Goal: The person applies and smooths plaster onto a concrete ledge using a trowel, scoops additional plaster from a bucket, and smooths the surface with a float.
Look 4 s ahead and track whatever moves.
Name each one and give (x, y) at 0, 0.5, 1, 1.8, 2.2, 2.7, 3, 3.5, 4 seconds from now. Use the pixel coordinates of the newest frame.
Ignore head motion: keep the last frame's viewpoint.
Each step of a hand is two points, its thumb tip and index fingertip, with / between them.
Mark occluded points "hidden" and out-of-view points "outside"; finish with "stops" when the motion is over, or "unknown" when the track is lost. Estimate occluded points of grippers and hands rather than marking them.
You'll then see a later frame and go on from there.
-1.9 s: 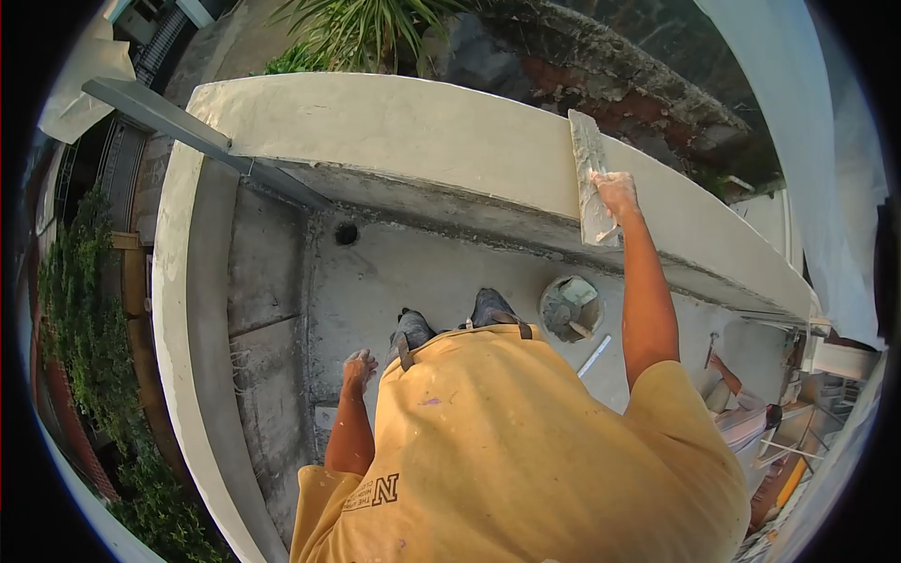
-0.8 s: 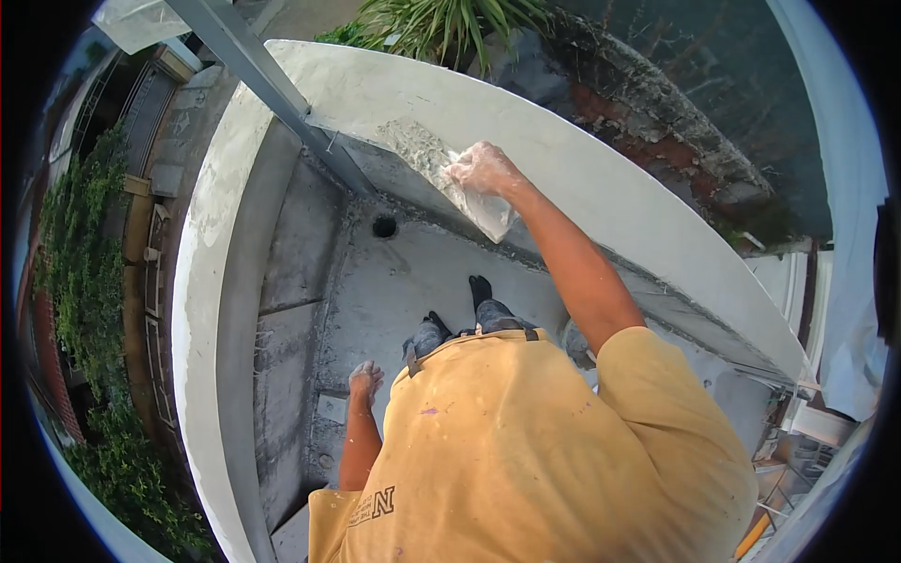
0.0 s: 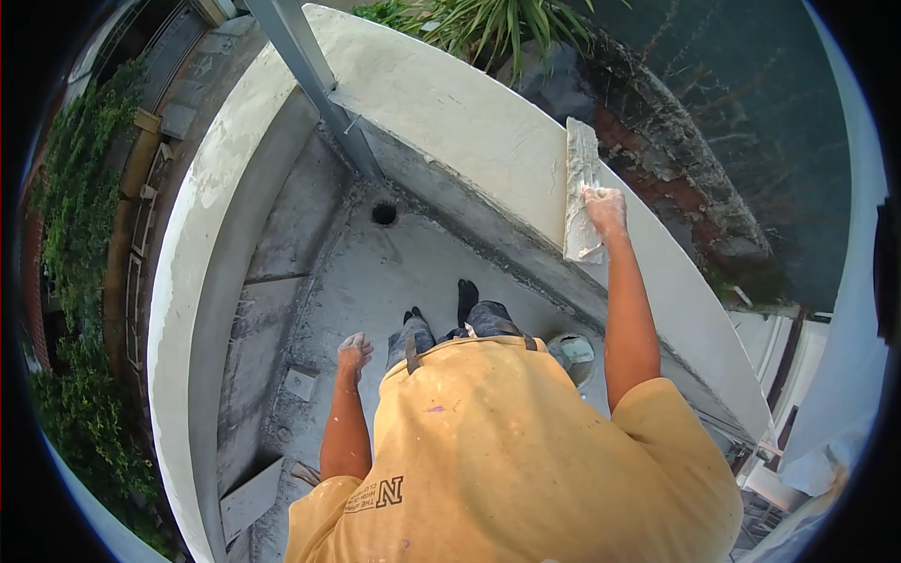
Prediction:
rectangular plastering float: (583, 191) (464, 217) (592, 247) (419, 105) (445, 126) (409, 107) (376, 81) (386, 73) (493, 173)
left hand: (363, 333)/(363, 333) (368, 356)/(370, 357) (358, 340)/(360, 341) (361, 382)/(366, 381) (366, 371)/(370, 372) (373, 370)/(376, 371) (390, 397)/(393, 397) (394, 387)/(398, 388) (413, 387)/(417, 387)
right hand: (585, 189)/(589, 204) (483, 210)/(490, 201) (598, 253)/(603, 251) (430, 99)/(438, 92) (453, 124)/(457, 119) (422, 99)/(429, 94) (376, 65)/(387, 57) (383, 58)/(395, 48) (493, 151)/(498, 137)

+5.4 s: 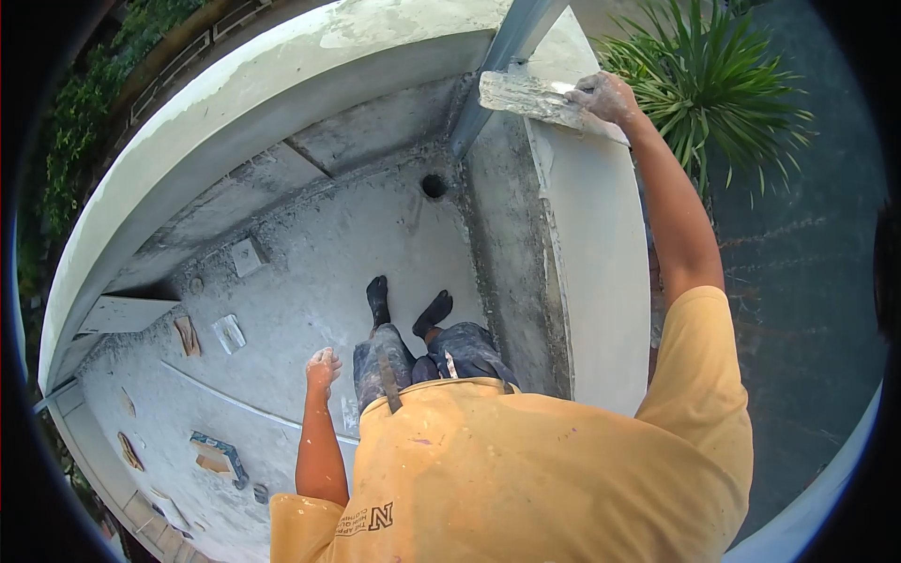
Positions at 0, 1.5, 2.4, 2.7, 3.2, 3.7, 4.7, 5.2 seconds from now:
rectangular plastering float: (552, 104) (582, 101) (637, 311) (555, 317) (610, 257) (557, 174) (615, 467) (593, 336)
left hand: (328, 348)/(332, 350) (341, 408)/(343, 410) (319, 341)/(320, 341) (317, 348)/(317, 346) (318, 347)/(319, 346) (317, 367)/(319, 365) (312, 376)/(311, 373) (357, 381)/(355, 375)
right hand: (569, 96)/(579, 92) (591, 94)/(603, 94) (639, 322)/(647, 316) (574, 333)/(586, 321) (613, 255)/(619, 266) (574, 194)/(578, 180) (610, 472)/(607, 475) (596, 343)/(598, 338)

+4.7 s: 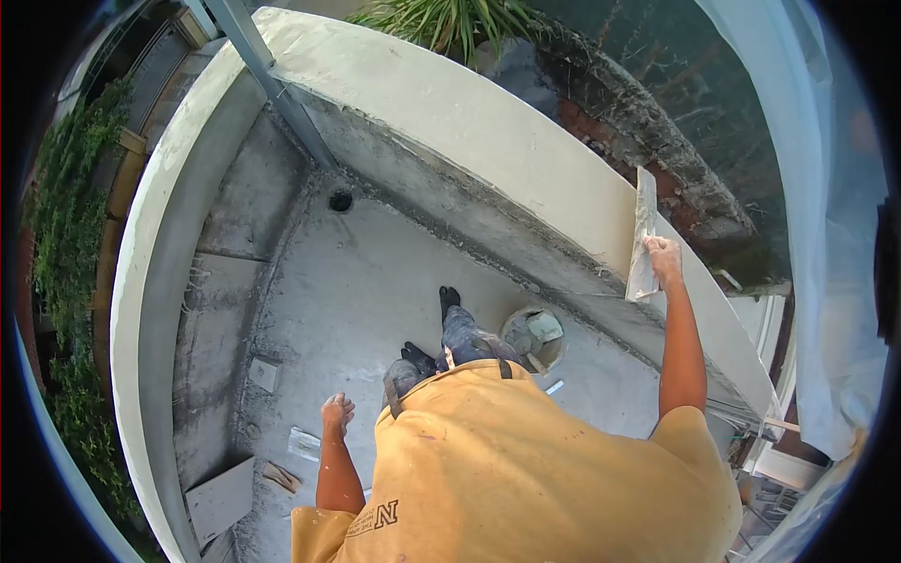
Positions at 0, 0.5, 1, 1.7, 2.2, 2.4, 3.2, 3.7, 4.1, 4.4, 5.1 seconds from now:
rectangular plastering float: (643, 235) (468, 144) (526, 347) (609, 417) (724, 381) (725, 373) (589, 397) (528, 403) (532, 416) (526, 420) (519, 422)
left hand: (341, 393)/(344, 394) (369, 363)/(370, 363) (371, 383)/(375, 391) (405, 384)/(405, 382) (451, 404)/(449, 401) (490, 417)/(485, 415) (573, 403)/(578, 409) (522, 402)/(525, 407) (528, 418)/(532, 422) (523, 427)/(529, 426) (513, 430)/(520, 426)
right hand: (643, 242)/(647, 249) (472, 144)/(478, 143) (537, 357)/(537, 350) (616, 425)/(619, 421) (726, 384)/(725, 385) (729, 367)/(728, 372) (584, 412)/(590, 389) (594, 413)/(593, 410) (571, 380)/(572, 377) (530, 361)/(534, 356) (554, 378)/(554, 376)

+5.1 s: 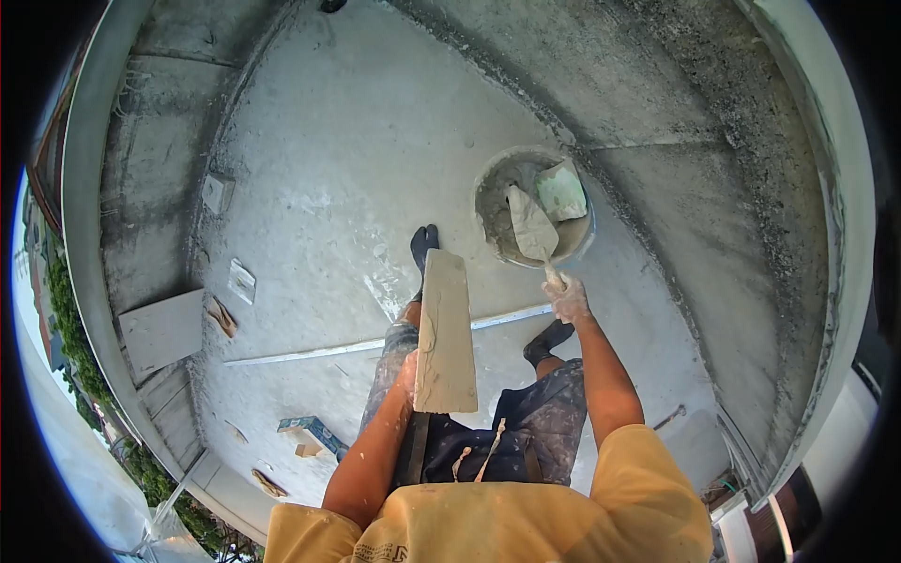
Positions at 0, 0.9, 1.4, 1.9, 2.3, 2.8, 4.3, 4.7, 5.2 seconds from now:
rectangular plastering float: (445, 334) (403, 270) (537, 392) (713, 546) (717, 548) (761, 535) (784, 486) (786, 481) (786, 478)
pointed trowel with wooden handle: (535, 235) (548, 258) (542, 255) (542, 255) (542, 255) (542, 255) hidden hidden hidden
left hand: (426, 342)/(444, 342) (377, 295)/(400, 278) (514, 422)/(535, 399) (698, 548)/(704, 526) (691, 559)/(698, 534) (721, 532)/(711, 520) (811, 440)/(819, 428) unknown
right hand: (545, 284)/(548, 281) (552, 315)/(572, 292) (608, 507)/(601, 467) outside/(711, 562) outside (750, 542)/(756, 536) (784, 490)/(782, 489) (788, 483)/(785, 482) (788, 481)/(784, 481)

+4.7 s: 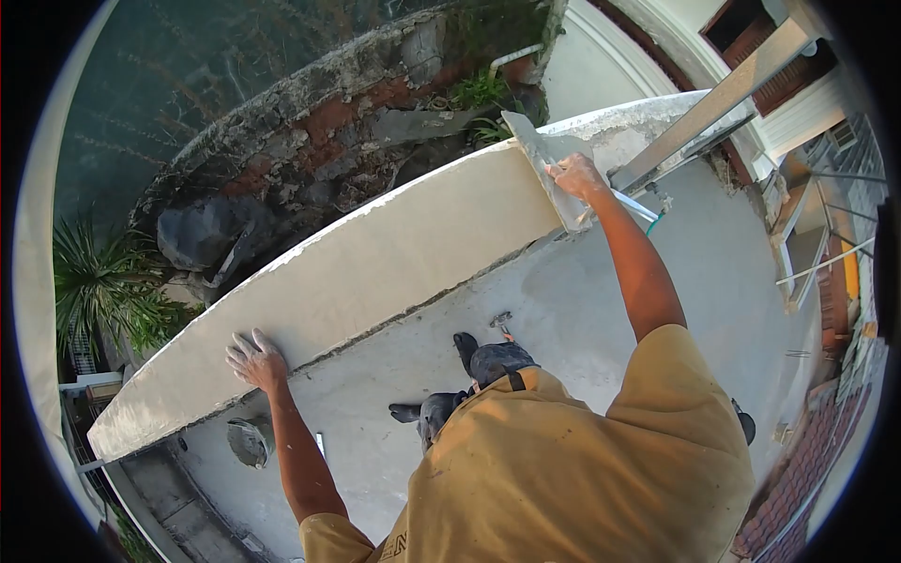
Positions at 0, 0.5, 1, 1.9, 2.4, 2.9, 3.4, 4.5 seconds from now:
rectangular plastering float: (549, 172) (555, 166) (531, 189) (574, 176) (547, 205) (563, 180) (590, 186) (591, 192)
right hand: (547, 168)/(561, 169) (559, 162)/(572, 163) (536, 182)/(546, 176) (575, 173)/(581, 181) (551, 209)/(564, 203) (565, 177)/(573, 184) (593, 185)/(608, 180) (589, 188)/(603, 192)

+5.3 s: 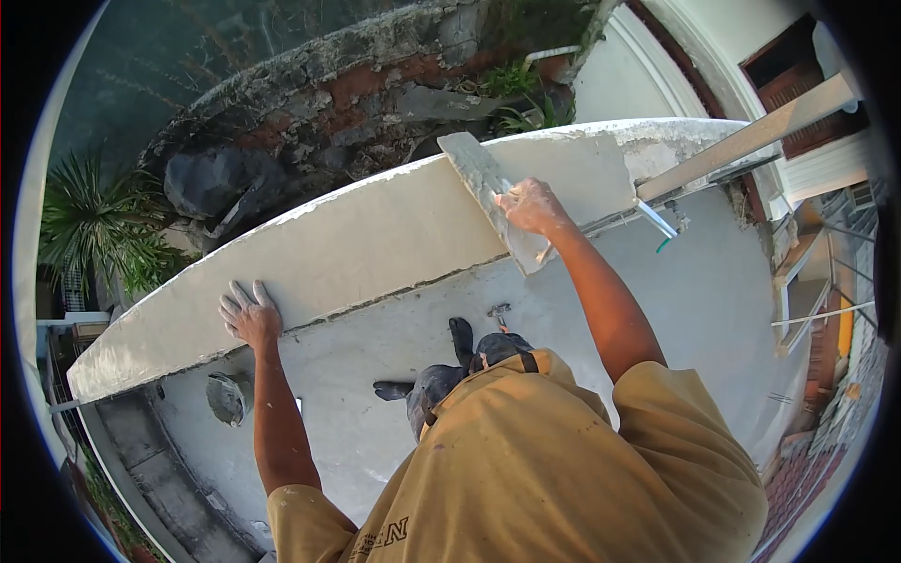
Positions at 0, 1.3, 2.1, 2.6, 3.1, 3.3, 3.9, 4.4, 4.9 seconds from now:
rectangular plastering float: (496, 201) (470, 260) (438, 196) (495, 184) (586, 179) (614, 168) (611, 194) (512, 227) (472, 285)
right hand: (500, 197)/(516, 197) (492, 262)/(491, 243) (436, 197)/(453, 190) (492, 168)/(510, 175) (590, 167)/(600, 186) (618, 154)/(624, 174) (614, 181)/(619, 205) (521, 220)/(536, 226) (486, 309)/(498, 289)

